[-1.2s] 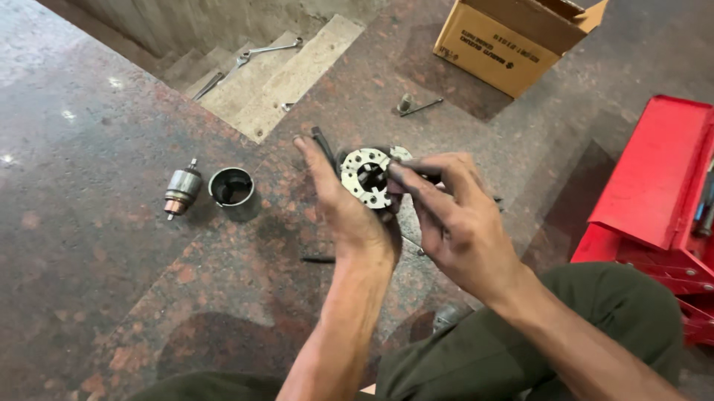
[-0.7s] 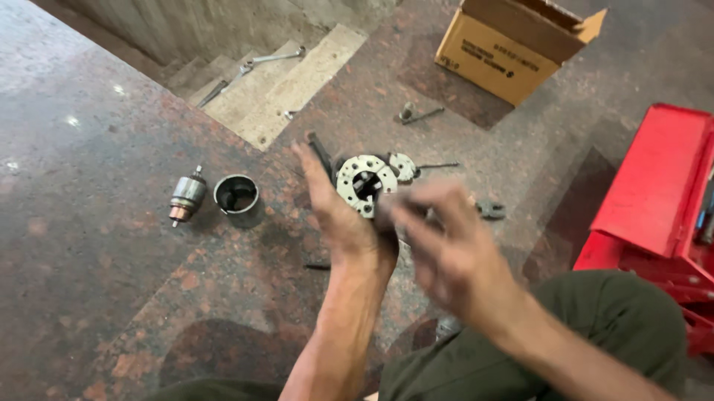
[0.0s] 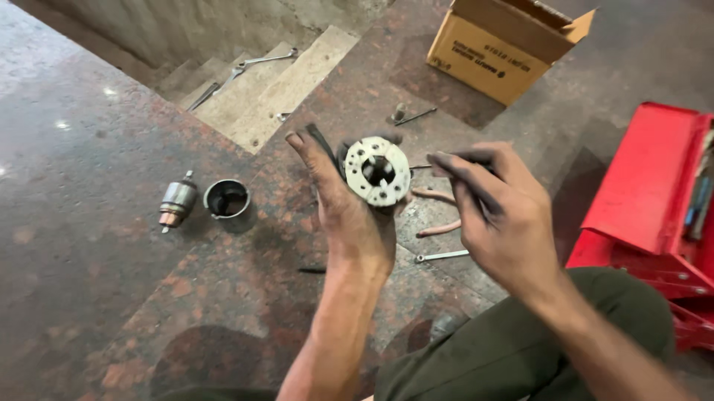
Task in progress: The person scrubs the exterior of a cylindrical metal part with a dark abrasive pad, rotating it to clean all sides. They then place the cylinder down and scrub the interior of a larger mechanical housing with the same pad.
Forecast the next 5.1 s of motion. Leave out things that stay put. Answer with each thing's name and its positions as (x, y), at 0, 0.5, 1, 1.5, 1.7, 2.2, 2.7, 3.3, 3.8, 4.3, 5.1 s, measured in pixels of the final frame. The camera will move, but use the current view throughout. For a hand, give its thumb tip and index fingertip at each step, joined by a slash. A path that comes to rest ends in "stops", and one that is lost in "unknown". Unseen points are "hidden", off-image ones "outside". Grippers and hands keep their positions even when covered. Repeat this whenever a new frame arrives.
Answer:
round perforated metal brush holder: (377, 172) (394, 164) (380, 167) (372, 170) (370, 168) (373, 176) (374, 177) (382, 169) (388, 158) (396, 177) (392, 177)
dark abrasive pad: (474, 184) (414, 188) (392, 205) (388, 197) (391, 199) (400, 176) (397, 172) (456, 173) (456, 204) (432, 174) (420, 164)
left hand: (294, 147)/(352, 127) (323, 157)/(409, 149) (319, 148)/(385, 146) (315, 150)/(383, 141) (311, 148)/(378, 137) (309, 157)/(374, 144) (307, 156)/(379, 145) (320, 154)/(383, 142) (294, 172)/(389, 134) (351, 167)/(382, 144) (350, 155)/(383, 143)
right hand: (459, 187)/(441, 158) (430, 216)/(412, 175) (427, 218)/(396, 187) (420, 204)/(395, 168) (425, 204)/(395, 167) (420, 208)/(392, 173) (419, 208)/(389, 176) (466, 180)/(455, 156) (462, 180)/(449, 173) (423, 167)/(426, 164) (419, 161)/(419, 154)

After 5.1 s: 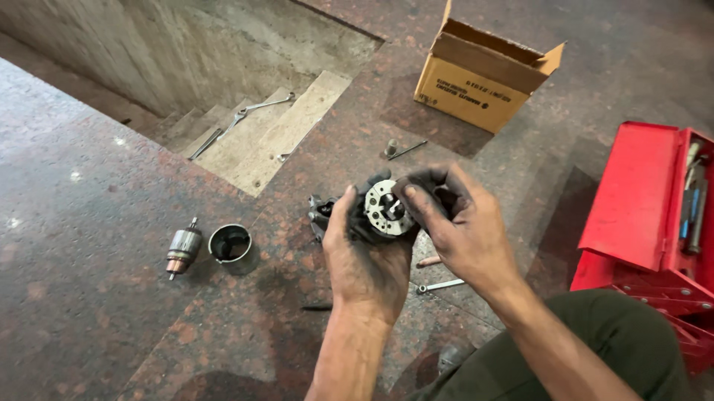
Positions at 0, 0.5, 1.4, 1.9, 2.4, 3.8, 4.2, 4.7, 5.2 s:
round perforated metal brush holder: (389, 208) (390, 191) (375, 203) (364, 204) (376, 193) (386, 195) (388, 205) (387, 207) (381, 199)
dark abrasive pad: (415, 194) (458, 208) (417, 206) (404, 211) (446, 200) (392, 177) (380, 181) (376, 177) (376, 195)
left hand: (348, 191)/(378, 177) (330, 182)/(379, 160) (339, 195)/(371, 179) (331, 198)/(362, 182) (332, 189)/(371, 176) (350, 183)/(376, 178) (352, 187)/(378, 176) (348, 188)/(377, 177) (346, 188)/(374, 181)
right hand: (414, 191)/(414, 184) (455, 193)/(447, 186) (406, 199)/(412, 197) (392, 209)/(403, 207) (429, 204)/(432, 185) (416, 214)/(381, 184) (405, 208)/(368, 187) (403, 216)/(361, 191) (398, 222)/(359, 202)

